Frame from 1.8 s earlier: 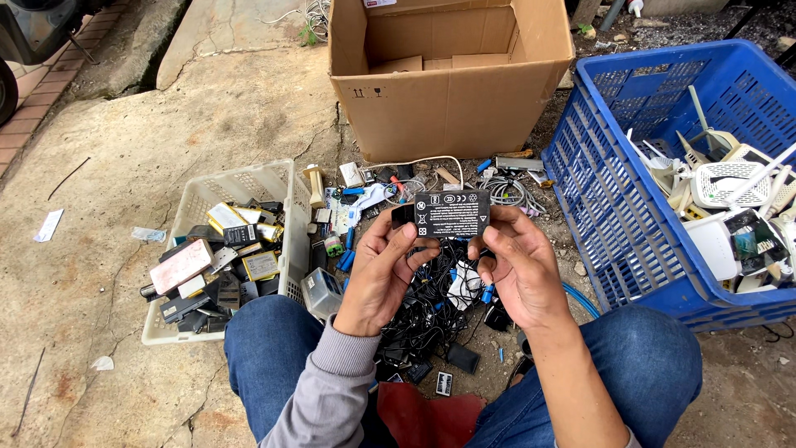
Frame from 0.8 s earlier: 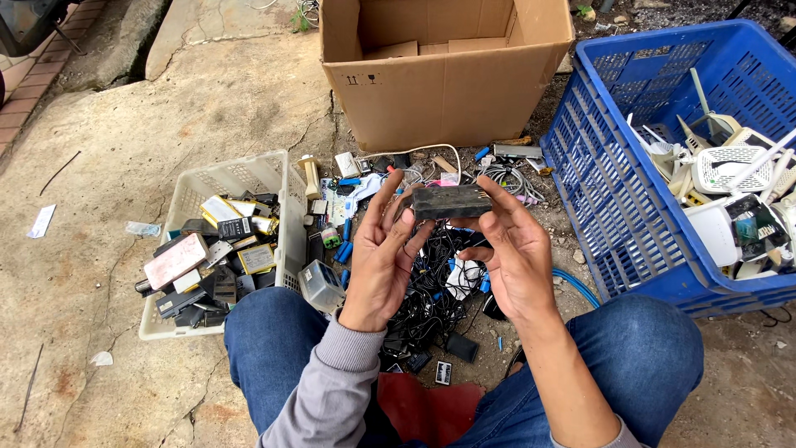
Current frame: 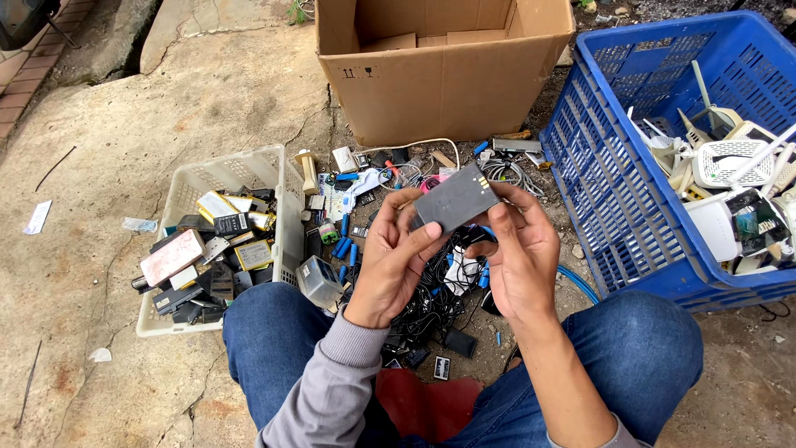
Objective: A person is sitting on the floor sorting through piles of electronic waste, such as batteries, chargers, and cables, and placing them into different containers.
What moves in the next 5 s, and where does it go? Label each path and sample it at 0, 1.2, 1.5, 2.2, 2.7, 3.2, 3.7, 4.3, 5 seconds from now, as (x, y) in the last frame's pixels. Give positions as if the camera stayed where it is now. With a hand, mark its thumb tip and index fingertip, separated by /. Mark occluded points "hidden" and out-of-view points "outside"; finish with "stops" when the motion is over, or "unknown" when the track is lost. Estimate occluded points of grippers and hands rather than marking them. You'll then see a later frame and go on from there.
large black battery pack: (456, 199) (443, 204) (443, 204) (444, 208) (435, 210) (288, 251) (242, 310) hidden hidden
left hand: (433, 228)/(421, 194) (417, 217)/(418, 195) (416, 215)/(420, 194) (418, 216)/(421, 195) (409, 217)/(410, 196) (269, 261)/(269, 246) (214, 317)/(205, 304) (231, 303)/(230, 293) (366, 247)/(369, 242)
right hand: (497, 211)/(496, 184) (468, 213)/(471, 192) (467, 214)/(471, 193) (467, 217)/(470, 196) (455, 220)/(460, 197) (300, 251)/(306, 231) (248, 293)/(255, 281) (310, 263)/(311, 265) (467, 255)/(462, 257)

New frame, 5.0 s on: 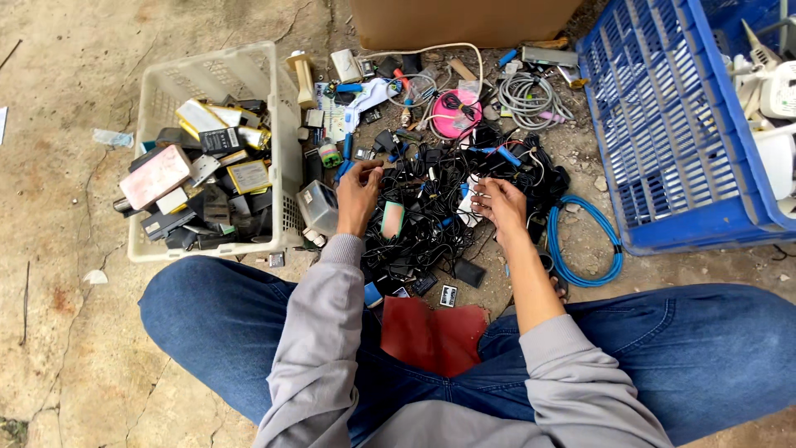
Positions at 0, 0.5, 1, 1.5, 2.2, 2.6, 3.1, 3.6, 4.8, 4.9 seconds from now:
black charger with bundled cable: hidden hidden (518, 203) (518, 203) (520, 209) (503, 211) (494, 217) (561, 204) outside outside
left hand: (377, 167)/(380, 161) (424, 211)/(427, 208) (464, 215)/(465, 216) (502, 245)/(500, 241) (508, 240)/(495, 224) (500, 268)/(493, 243) (485, 261)/(478, 252) (504, 207)/(507, 211) outside (419, 18)/outside
right hand: (487, 180)/(481, 181) (518, 203)/(511, 203) (528, 235)/(529, 234) (517, 247)/(518, 241) (510, 206)/(540, 199) (499, 210)/(517, 211) (496, 222)/(505, 211) (580, 201)/(580, 209) outside outside

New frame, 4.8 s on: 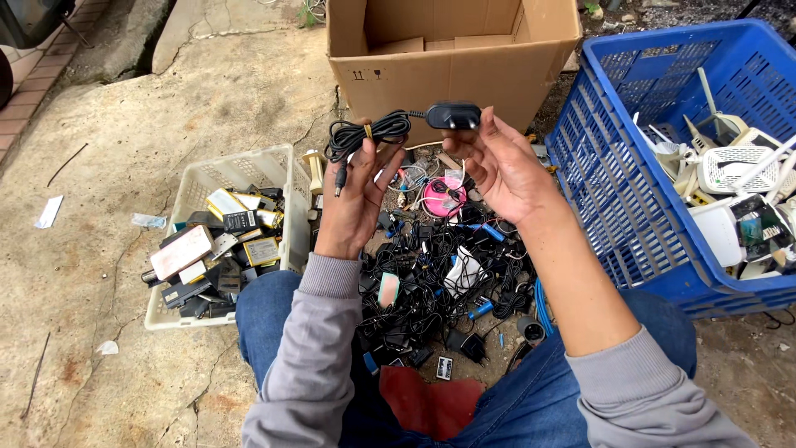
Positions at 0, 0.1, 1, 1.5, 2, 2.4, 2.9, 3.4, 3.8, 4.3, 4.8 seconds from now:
black charger with bundled cable: (429, 121) (428, 122) (438, 132) (438, 137) (449, 133) (448, 132) (465, 107) (475, 57) (464, 19) (436, 50) hidden
left hand: (371, 141)/(371, 121) (368, 152)/(366, 130) (373, 154)/(379, 142) (384, 142)/(386, 137) (398, 137)/(405, 116) (396, 127)/(398, 105) (419, 109)/(406, 90) (419, 59)/(410, 54) (409, 24)/(405, 19) (399, 22)/(374, 2) (383, 121)/(378, 115)
right hand: (487, 111)/(460, 117) (486, 114)/(460, 119) (487, 140)/(482, 124) (477, 146)/(472, 124) (485, 153)/(506, 99) (489, 149)/(501, 109) (509, 118)/(514, 104) (511, 65)/(517, 57) (493, 16)/(500, 11) outside (513, 136)/(510, 140)

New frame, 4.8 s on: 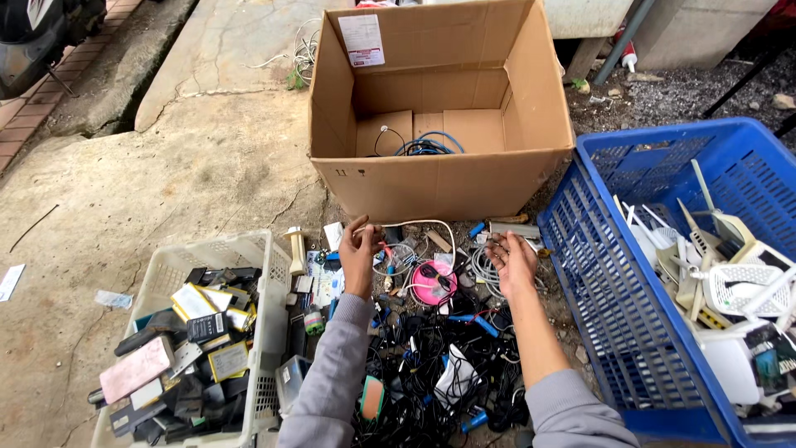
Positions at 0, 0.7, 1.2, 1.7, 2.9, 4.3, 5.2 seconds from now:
left hand: (370, 225)/(365, 215) (385, 361)/(384, 354) (379, 358)/(385, 353) (394, 345)/(399, 339) (431, 314)/(423, 316) (405, 341)/(411, 318) (395, 339)/(405, 318)
right hand: (509, 232)/(505, 234) (483, 357)/(478, 358) (474, 359)/(473, 360) (477, 350)/(473, 350) (490, 332)/(484, 332) (475, 330)/(469, 315) (466, 339)/(464, 322)

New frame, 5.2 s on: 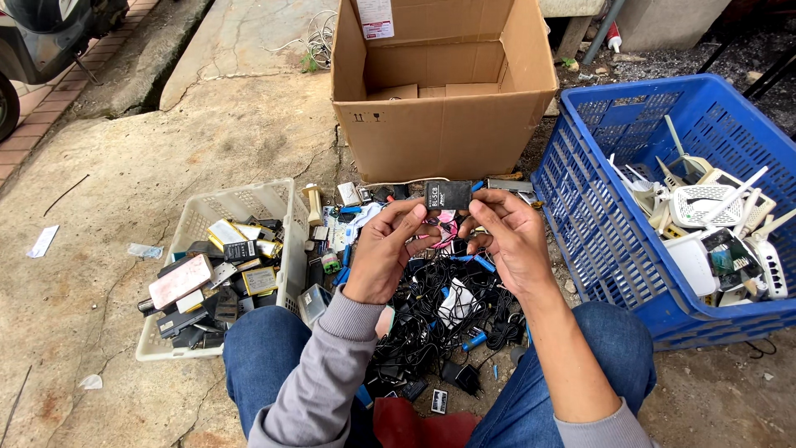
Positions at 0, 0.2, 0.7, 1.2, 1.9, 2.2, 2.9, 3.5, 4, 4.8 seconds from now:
small black phone battery: (449, 195) (450, 195) (450, 194) (449, 195) (464, 203) (473, 197) (481, 201) (472, 215) (464, 241) (371, 239)
left hand: (420, 210)/(427, 200) (421, 209)/(428, 199) (421, 209)/(428, 199) (420, 209)/(427, 200) (468, 216)/(460, 184) (461, 203)/(465, 179) (467, 205)/(474, 186) (459, 218)/(465, 201) (452, 245)/(460, 229) (346, 248)/(343, 228)
right hand: (474, 205)/(473, 196) (476, 205)/(474, 197) (475, 203)/(474, 195) (475, 206)/(474, 196) (482, 206)/(473, 190) (488, 199)/(471, 188) (496, 200)/(472, 190) (486, 215)/(463, 203) (481, 239)/(457, 226) (396, 238)/(393, 233)

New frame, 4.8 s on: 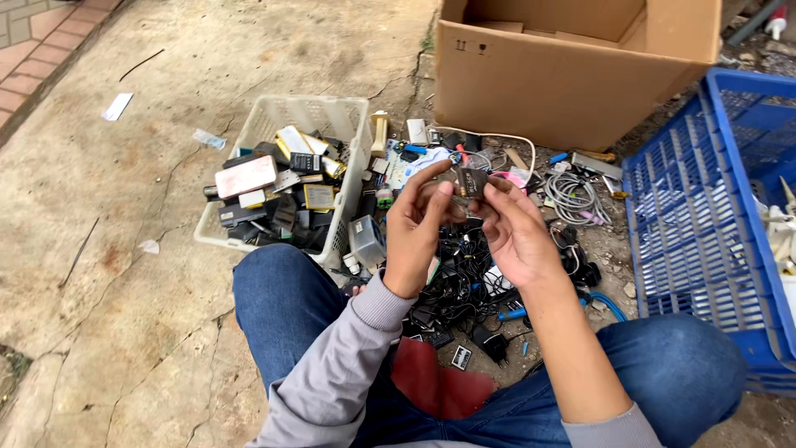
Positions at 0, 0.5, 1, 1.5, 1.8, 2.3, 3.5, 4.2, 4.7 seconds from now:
tangle of black cables and chargers: (466, 276) (466, 276) (466, 276) (466, 276) (466, 276) (469, 274) (482, 285) (482, 290) (475, 309)
left hand: (447, 185)/(446, 163) (274, 241)/(275, 241) (354, 216)/(357, 214) (445, 230)/(449, 232) (443, 248)/(443, 250) (470, 296)/(450, 285) (518, 317)/(522, 305) (441, 271)/(441, 266) (457, 257)/(427, 238)
right hand: (492, 188)/(488, 182) (330, 209)/(334, 212) (429, 224)/(427, 228) (530, 256)/(527, 259) (550, 280)/(548, 280) (498, 293)/(498, 301) (516, 287)/(525, 302) (499, 318)/(516, 313) (489, 359)/(502, 352)

